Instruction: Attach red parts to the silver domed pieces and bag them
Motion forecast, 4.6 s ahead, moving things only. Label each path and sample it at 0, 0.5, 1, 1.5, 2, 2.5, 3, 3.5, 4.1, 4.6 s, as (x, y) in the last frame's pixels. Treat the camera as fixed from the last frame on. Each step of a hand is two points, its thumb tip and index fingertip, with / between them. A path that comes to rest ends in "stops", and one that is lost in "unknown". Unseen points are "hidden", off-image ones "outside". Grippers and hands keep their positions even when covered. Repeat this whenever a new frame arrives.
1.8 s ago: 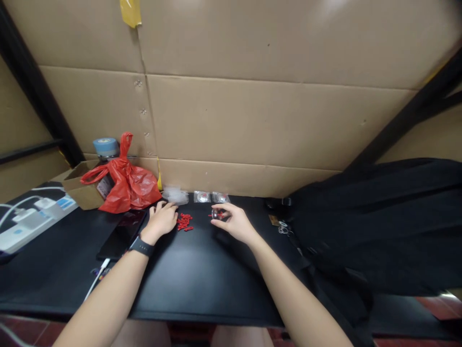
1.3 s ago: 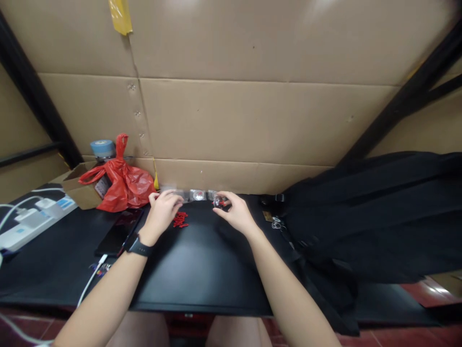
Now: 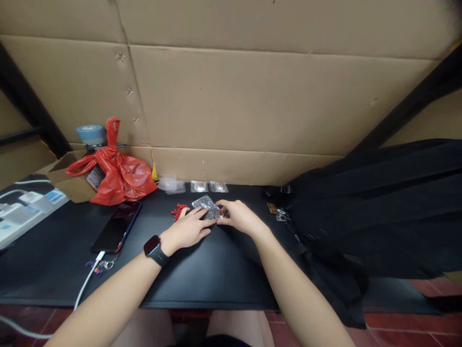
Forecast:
pair of silver domes with red parts: (222, 214) (214, 213) (213, 212) (211, 204) (205, 204) (213, 208) (212, 211) (210, 213) (208, 208) (244, 194)
small clear plastic bag: (206, 206) (204, 208) (204, 208) (204, 208) (202, 206) (213, 214) (212, 212) (210, 214) (207, 209) (242, 194)
left hand: (210, 231)/(218, 223) (210, 238)/(219, 229) (210, 236)/(217, 227) (210, 232)/(216, 228) (208, 228)/(214, 222) (203, 220)/(209, 206) (199, 212)/(200, 202) (203, 218)/(203, 211) (199, 207)/(199, 210) (182, 204)/(185, 200)
right hand: (219, 223)/(214, 208) (220, 221)/(211, 209) (219, 218)/(213, 207) (209, 208)/(208, 200) (212, 207)/(208, 207) (220, 225)/(210, 210) (216, 207)/(217, 213) (214, 215)/(206, 205) (213, 208)/(213, 194) (250, 194)/(250, 185)

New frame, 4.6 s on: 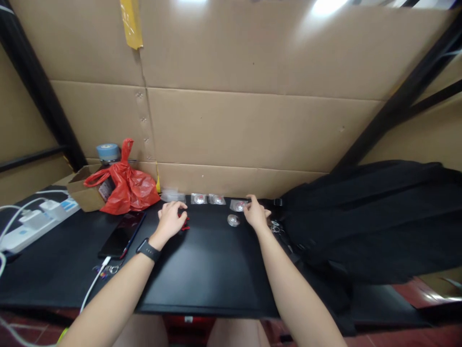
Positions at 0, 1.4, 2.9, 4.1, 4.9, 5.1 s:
pair of silver domes with red parts: (240, 205) (228, 199) stops
small clear plastic bag: (238, 205) (229, 199) stops
silver domed piece: (233, 220) (232, 219) (202, 216) (204, 235) stops
silver domed piece: hidden hidden (231, 218) (232, 219) (227, 213) (216, 212)
small red plastic part: hidden (194, 216) (199, 217) (208, 231) stops
left hand: (184, 213)/(186, 210) (194, 217)/(195, 218) (197, 215)/(191, 209) (182, 221)/(182, 222) (185, 213)/(185, 215) (189, 212)/(189, 214)
right hand: (246, 206)/(246, 198) (232, 223)/(230, 213) (201, 217)/(199, 221) (231, 222)/(228, 214) (226, 219)/(224, 210) (213, 219)/(211, 208)

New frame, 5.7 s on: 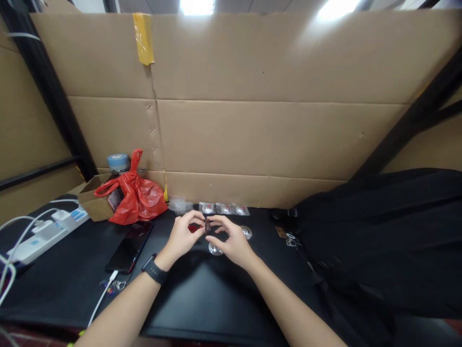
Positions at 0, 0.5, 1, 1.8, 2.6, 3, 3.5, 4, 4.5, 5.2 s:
silver domed piece: (215, 249) (215, 249) (215, 249) (215, 249) (213, 229) (210, 229) (215, 227) (221, 227) (232, 216) (235, 240)
silver domed piece: (209, 227) (208, 227) (211, 227) (211, 239) (204, 229) (207, 229) (211, 227) (218, 226) (228, 215) (232, 240)
small red plastic part: hidden hidden hidden hidden (218, 228) (219, 228) (221, 229) (226, 229) (237, 218) (239, 240)
small red plastic part: (204, 227) (206, 227) (210, 226) (211, 233) (199, 226) (202, 229) (206, 226) (213, 226) (225, 215) hidden
small clear plastic bag: hidden hidden hidden hidden hidden hidden hidden hidden (202, 214) (219, 227)
left hand: (206, 229)/(203, 220) (203, 228)/(200, 222) (207, 229)/(207, 223) (213, 237)/(212, 236) (204, 228)/(204, 229) (206, 228)/(206, 228) (201, 221)/(203, 224) (186, 218)/(187, 215) (204, 227)/(203, 228) (224, 257)/(227, 242)
right hand: (208, 239)/(207, 219) (208, 233)/(209, 227) (213, 230)/(213, 235) (212, 229)/(212, 235) (216, 229)/(216, 233) (212, 228)/(209, 222) (213, 236)/(209, 222) (220, 233)/(213, 222) (231, 224)/(226, 211) (237, 251)/(230, 238)

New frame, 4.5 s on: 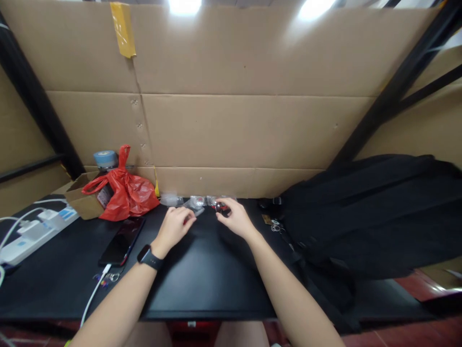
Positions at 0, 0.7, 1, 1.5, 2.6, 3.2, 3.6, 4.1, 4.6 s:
silver domed piece: (220, 206) (224, 228) (220, 223) (215, 222) (208, 215) (202, 226) stops
silver domed piece: (217, 206) (221, 229) (218, 224) (213, 222) hidden hidden hidden hidden hidden
small red plastic part: (225, 208) (228, 229) (224, 225) hidden hidden hidden hidden (205, 226) (207, 226)
small clear plastic bag: (192, 206) (209, 217) (208, 216) (208, 219) (210, 220) (202, 226) stops
left hand: (194, 218)/(194, 219) (213, 245)/(217, 231) (212, 245)/(217, 234) (211, 246)/(218, 238) (204, 234)/(206, 226) (195, 228)/(194, 234) (199, 233)/(200, 225) (189, 227)/(194, 218) (194, 227)/(196, 218)
right hand: (220, 214)/(215, 202) (225, 238)/(220, 227) (218, 233)/(215, 220) (219, 230)/(212, 217) (226, 232)/(212, 225) (211, 224)/(216, 229) (210, 231)/(203, 223) (209, 228)/(206, 215) (208, 228)/(208, 223)

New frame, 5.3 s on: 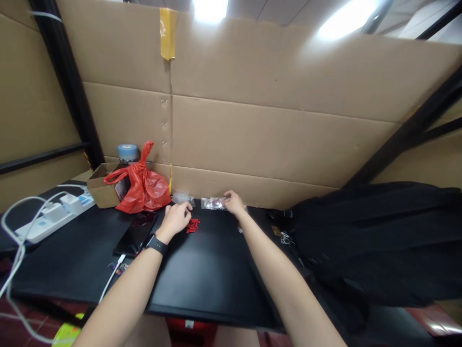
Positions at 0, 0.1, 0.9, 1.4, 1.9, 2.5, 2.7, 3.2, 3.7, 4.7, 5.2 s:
small clear plastic bag: (218, 206) (218, 204) (228, 203) stops
silver domed piece: hidden hidden (243, 225) (224, 218) (218, 216) (220, 218) (219, 221) (224, 234) (225, 239) stops
silver domed piece: hidden hidden hidden hidden (247, 224) (247, 224) (247, 224) (245, 225) (243, 226) (218, 217) (218, 216)
small red plastic part: hidden hidden hidden (213, 222) (212, 221) (214, 221) (215, 223) (225, 233) (227, 238) hidden hidden
left hand: (189, 214)/(193, 211) (190, 218)/(194, 217) (196, 215)/(196, 219) (213, 220)/(213, 221) (214, 221)/(212, 214) (213, 221)/(212, 215) (210, 219)/(210, 214) (196, 222)/(197, 222) (200, 215)/(201, 218) (212, 219)/(209, 212) (210, 221)/(209, 214)

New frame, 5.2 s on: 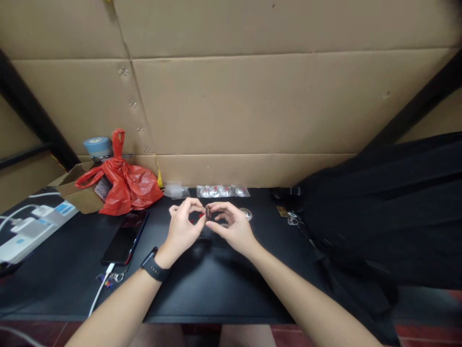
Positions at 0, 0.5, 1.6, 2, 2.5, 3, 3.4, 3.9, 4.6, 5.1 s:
silver domed piece: (222, 233) (222, 233) (222, 233) (222, 232) (216, 219) (213, 219) (212, 220) (217, 217) (225, 211) (224, 213)
silver domed piece: (208, 213) (210, 214) (207, 229) (203, 224) (207, 220) (209, 219) (209, 220) (214, 218) (223, 212) (222, 214)
small red plastic part: hidden hidden hidden (226, 226) (220, 216) (216, 216) (218, 217) (222, 214) (230, 210) (229, 210)
small red plastic part: (204, 214) (207, 216) (209, 221) (201, 221) (202, 216) (205, 217) (206, 219) (209, 219) (216, 213) (215, 214)
left hand: (202, 216)/(200, 208) (204, 218)/(204, 214) (208, 229)/(211, 218) (202, 221)/(206, 214) (203, 217)/(203, 211) (208, 218)/(204, 209) (208, 221)/(204, 208) (191, 209)/(190, 207) (184, 208)/(184, 203) (186, 208)/(186, 201)
right hand: (207, 224)/(211, 212) (208, 223)/(212, 216) (212, 220)/(212, 224) (226, 234)/(222, 227) (221, 218)/(221, 220) (212, 217)/(214, 217) (212, 223)/(210, 212) (213, 225)/(214, 210) (222, 219)/(228, 215) (220, 219)/(226, 213)

